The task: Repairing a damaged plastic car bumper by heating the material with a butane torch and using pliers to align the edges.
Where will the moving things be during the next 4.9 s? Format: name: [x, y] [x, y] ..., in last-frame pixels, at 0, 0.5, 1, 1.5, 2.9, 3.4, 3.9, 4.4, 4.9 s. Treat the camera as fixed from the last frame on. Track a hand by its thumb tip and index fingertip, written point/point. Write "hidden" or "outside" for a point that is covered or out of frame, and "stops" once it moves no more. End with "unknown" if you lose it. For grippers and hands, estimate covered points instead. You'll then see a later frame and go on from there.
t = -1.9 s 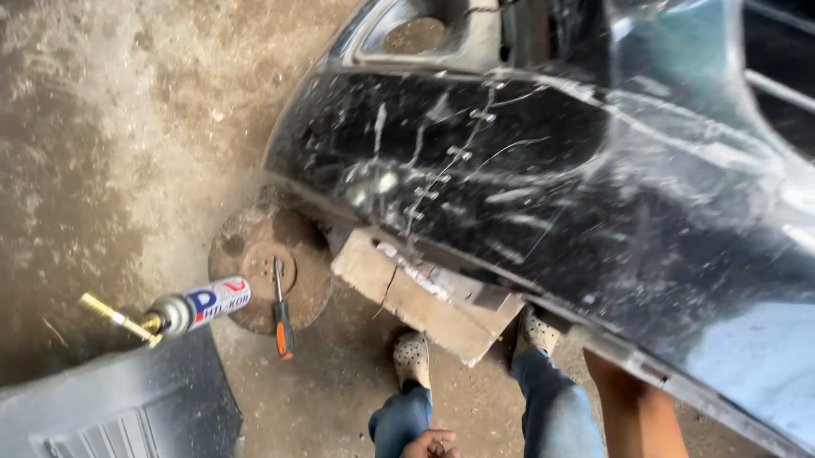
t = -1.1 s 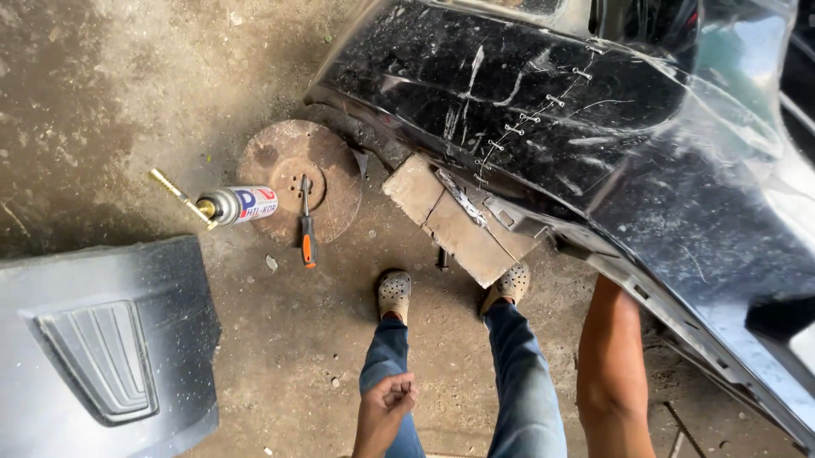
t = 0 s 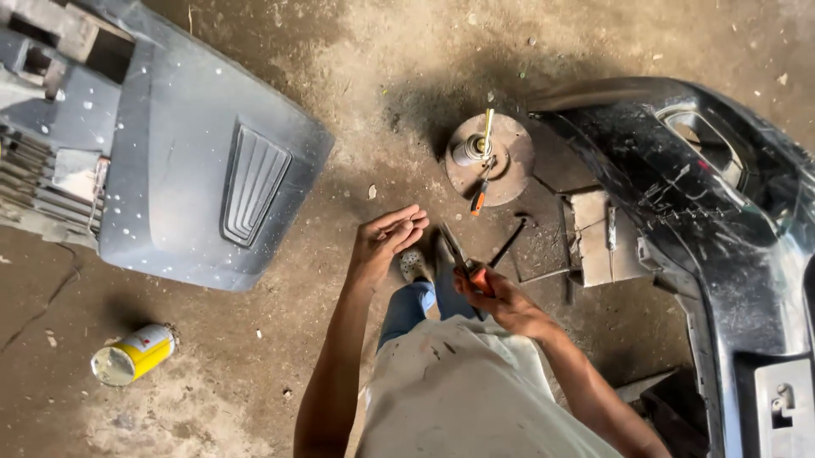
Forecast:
orange-handled pliers: [471, 272] [486, 241] [501, 178] stops
green lighter: hidden hidden hidden hidden hidden hidden [540, 351] [597, 306] [566, 232]
left hand: [410, 225]/[416, 209] [393, 225]/[378, 236] [332, 287]/[310, 279] [376, 267]/[377, 261] [405, 288]/[408, 275] [427, 291]/[431, 279] [501, 210]/[487, 215] [491, 175]/[482, 177] [500, 158]/[486, 162]
right hand: [471, 296]/[462, 282] [482, 235]/[481, 238] [499, 178]/[510, 174] [423, 279]/[427, 273] [400, 308]/[399, 298] [426, 307]/[426, 305] [536, 350]/[536, 361] [581, 297]/[588, 303] [552, 227]/[554, 230]

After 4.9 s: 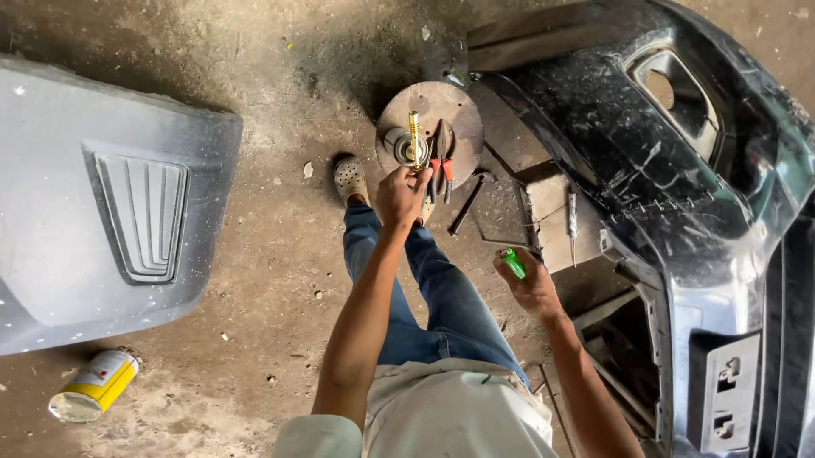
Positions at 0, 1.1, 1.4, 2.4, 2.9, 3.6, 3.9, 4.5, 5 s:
green lighter: [513, 263] [513, 265] [508, 258] [418, 172] [415, 173] [416, 172] [420, 169] [451, 136] [429, 125]
left hand: [430, 171]/[416, 172] [424, 161]/[418, 174] [423, 162]/[417, 175] [398, 163]/[405, 127] [402, 166]/[402, 125] [405, 166]/[403, 126] [405, 163]/[403, 123] [422, 174]/[392, 167] [417, 163]/[405, 170]
right hand: [496, 263]/[501, 257] [496, 265]/[502, 262] [490, 259]/[497, 263] [399, 169]/[415, 178] [402, 167]/[414, 171] [403, 167]/[415, 173] [400, 169]/[414, 177] [441, 124]/[437, 128] [425, 95]/[419, 130]

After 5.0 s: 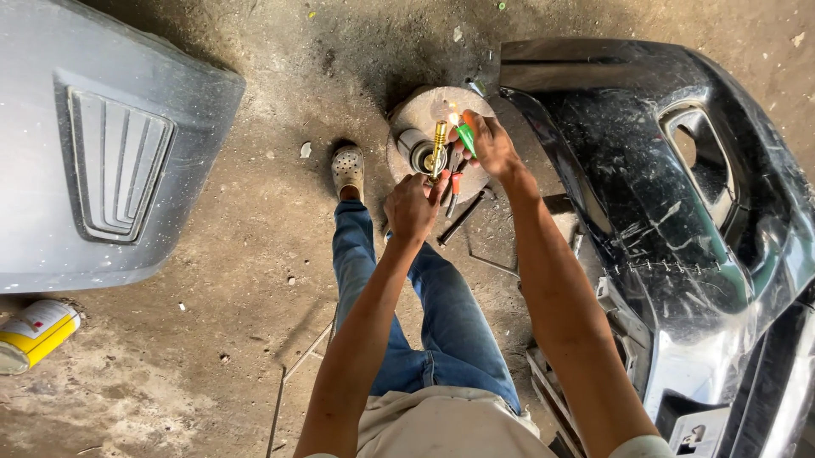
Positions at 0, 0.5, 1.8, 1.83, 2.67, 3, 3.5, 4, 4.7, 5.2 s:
green lighter: [466, 139] [479, 176] [504, 299] [504, 299] [504, 297] [480, 182] [483, 159] [501, 239] [499, 274] [500, 275]
right hand: [470, 107]/[452, 141] [485, 149]/[465, 166] [505, 278]/[499, 289] [505, 278]/[499, 289] [506, 274]/[497, 286] [482, 161]/[471, 183] [491, 128]/[467, 152] [508, 215]/[489, 230] [504, 256]/[494, 267] [506, 257]/[494, 268]

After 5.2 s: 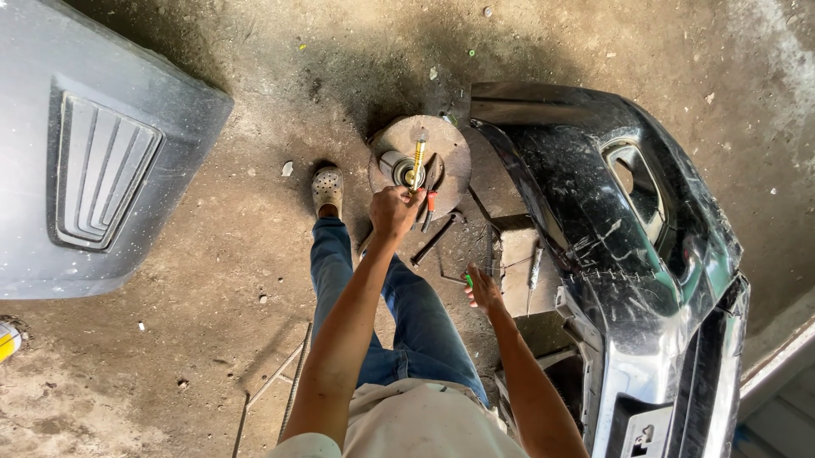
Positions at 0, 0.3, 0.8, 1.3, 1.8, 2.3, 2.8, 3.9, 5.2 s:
green lighter: [469, 280] [467, 280] [466, 281] [471, 277] [446, 318] [426, 213] [420, 209] [372, 299] hidden
left hand: [424, 190]/[411, 196] [422, 192]/[410, 197] [422, 192]/[409, 198] [424, 206]/[404, 208] [412, 352]/[389, 341] [263, 257]/[245, 260] [164, 243]/[148, 251] [311, 372]/[300, 360] [324, 263]/[332, 257]
right hand: [473, 263]/[463, 275] [472, 263]/[462, 275] [471, 265]/[462, 277] [466, 277]/[466, 282] [438, 318]/[443, 309] [408, 202]/[426, 196] [408, 197]/[421, 193] [366, 297]/[373, 284] [395, 288]/[400, 286]

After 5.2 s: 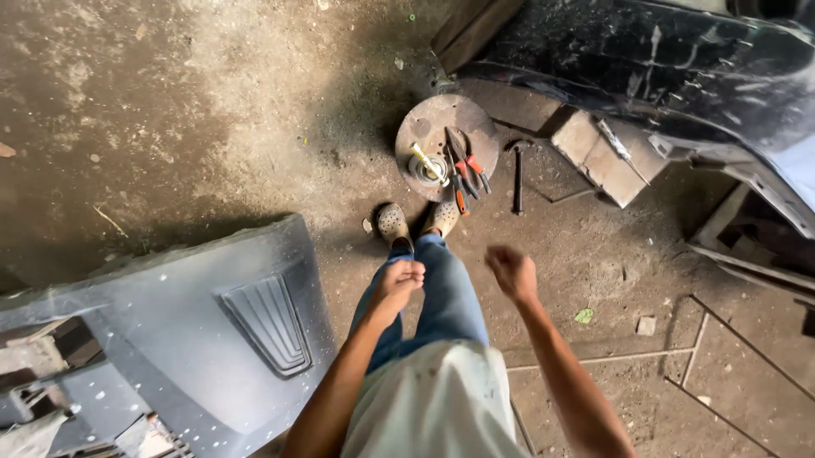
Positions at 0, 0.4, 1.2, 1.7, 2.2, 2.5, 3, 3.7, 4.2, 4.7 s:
orange-handled pliers: [465, 163] [466, 166] [581, 236] [416, 298] [361, 360] [368, 349] [375, 282] [380, 174] [356, 152] [368, 115]
left hand: [420, 279]/[423, 270] [394, 252]/[398, 238] [370, 221]/[378, 212] [319, 233]/[335, 211] [305, 283]/[331, 253] [319, 296]/[347, 261] [331, 256]/[349, 217] [49, 97]/[54, 106] outside outside
right hand: [488, 255]/[492, 250] [472, 181]/[484, 173] [550, 266]/[547, 245] [385, 313]/[399, 283] [340, 386]/[339, 336] [350, 388]/[347, 348] [357, 293]/[364, 294] [363, 184]/[363, 188] [346, 149]/[340, 152] [362, 95]/[359, 90]

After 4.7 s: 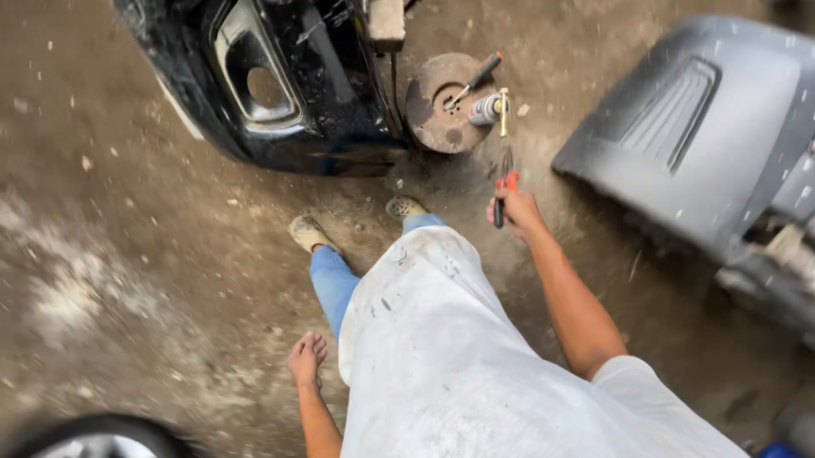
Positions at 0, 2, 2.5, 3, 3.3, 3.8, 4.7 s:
orange-handled pliers: [506, 182] hidden hidden hidden [470, 156] [479, 171] [482, 166]
left hand: [311, 335]/[315, 335] outside outside outside outside outside outside

